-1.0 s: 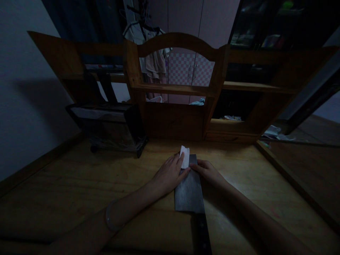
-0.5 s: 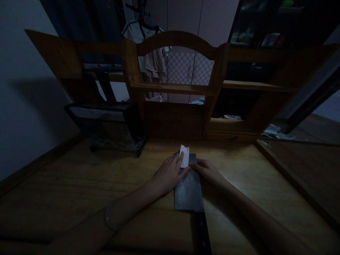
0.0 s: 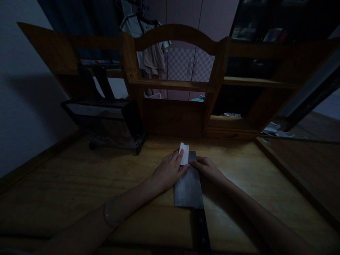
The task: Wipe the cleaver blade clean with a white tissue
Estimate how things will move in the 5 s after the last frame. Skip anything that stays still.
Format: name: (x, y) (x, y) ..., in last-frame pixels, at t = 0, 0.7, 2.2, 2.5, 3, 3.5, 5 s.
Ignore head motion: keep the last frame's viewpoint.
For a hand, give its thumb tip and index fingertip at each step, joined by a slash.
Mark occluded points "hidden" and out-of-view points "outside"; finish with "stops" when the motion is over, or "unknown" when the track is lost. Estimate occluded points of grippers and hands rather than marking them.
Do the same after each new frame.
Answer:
white tissue: (184, 154) (184, 154) (191, 157) (184, 152) (199, 169) (204, 184) (206, 196)
left hand: (188, 167)/(184, 150) (188, 167)/(185, 151) (194, 173)/(191, 154) (191, 167)/(185, 148) (198, 188)/(204, 167) (198, 194)/(207, 182) (197, 214)/(209, 199)
right hand: (190, 162)/(186, 162) (191, 161)/(186, 162) (202, 150)/(186, 159) (202, 149)/(187, 161) (206, 148)/(190, 159) (205, 146)/(191, 161) unknown

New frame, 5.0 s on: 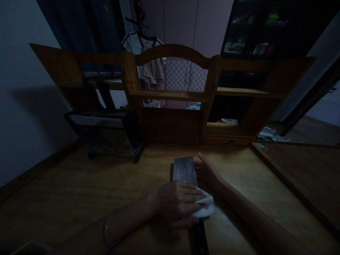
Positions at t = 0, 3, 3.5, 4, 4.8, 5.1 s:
steel cleaver with black handle: hidden (197, 176) (197, 175) (197, 177) (202, 169) (208, 169)
white tissue: (204, 203) (208, 214) (210, 201) (212, 223) (203, 192) (201, 200)
left hand: (195, 222)/(207, 207) (206, 236)/(211, 215) (217, 223)/(216, 200) (216, 250)/(217, 236) (214, 218)/(205, 195) (212, 236)/(202, 207)

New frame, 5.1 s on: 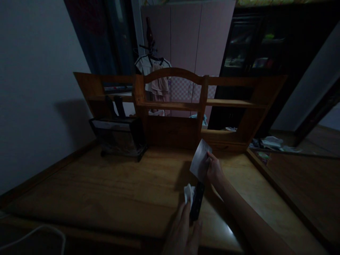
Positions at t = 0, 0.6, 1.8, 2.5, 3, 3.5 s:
steel cleaver with black handle: (200, 170) (204, 172) (200, 173) (199, 174) (198, 174) (198, 177)
white tissue: (189, 195) (212, 206) (194, 187) stops
left hand: (195, 224)/(190, 201) (200, 196)/(212, 202) (209, 206)/(198, 188) (213, 212)/(198, 190) (214, 219)/(197, 193) (214, 220)/(197, 192)
right hand: (206, 154)/(205, 155) (207, 154)/(207, 154) (203, 154)/(202, 155) (202, 156)/(200, 158) (201, 157)/(200, 160) (201, 158)/(199, 160)

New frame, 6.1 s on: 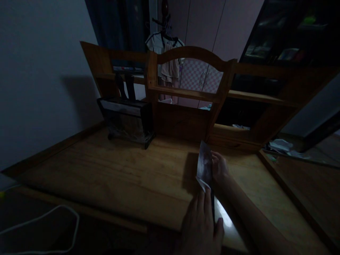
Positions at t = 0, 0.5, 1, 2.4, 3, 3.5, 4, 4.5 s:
steel cleaver with black handle: (205, 173) (206, 173) (207, 174) (214, 169) (215, 169) stops
white tissue: (203, 185) (203, 186) (205, 186) (214, 183) (216, 184) (215, 186) (216, 185) (219, 185)
left hand: (218, 220)/(208, 192) (221, 219)/(208, 192) (222, 221)/(210, 192) (231, 209)/(216, 187) (231, 204)/(217, 186) (235, 223)/(217, 191) (239, 220)/(217, 188) (239, 216)/(219, 186)

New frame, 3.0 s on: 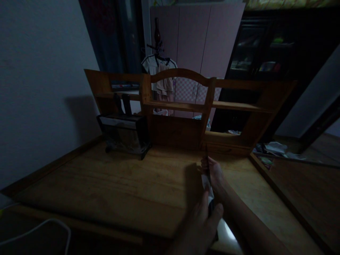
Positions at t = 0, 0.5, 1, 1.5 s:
left hand: (220, 205)/(209, 190) (225, 224)/(209, 195) (227, 220)/(209, 192) (227, 215)/(211, 190)

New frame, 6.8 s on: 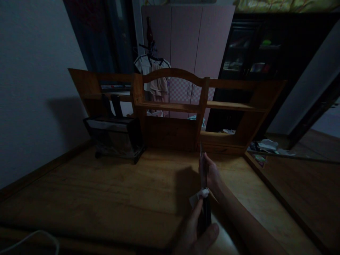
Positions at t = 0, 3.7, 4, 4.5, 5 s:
steel cleaver with black handle: (203, 179) (225, 180) (218, 180) (215, 181) (221, 180)
white tissue: (199, 197) (224, 217) (216, 212) (206, 217) (192, 212)
left hand: (215, 225)/(205, 197) (203, 205)/(221, 221) (203, 196)/(213, 229) (196, 193)/(206, 199) (189, 204)/(188, 201)
right hand: (204, 155)/(201, 159) (214, 159)/(219, 164) (202, 165)/(207, 169) (205, 165)/(210, 169) (209, 162)/(215, 165)

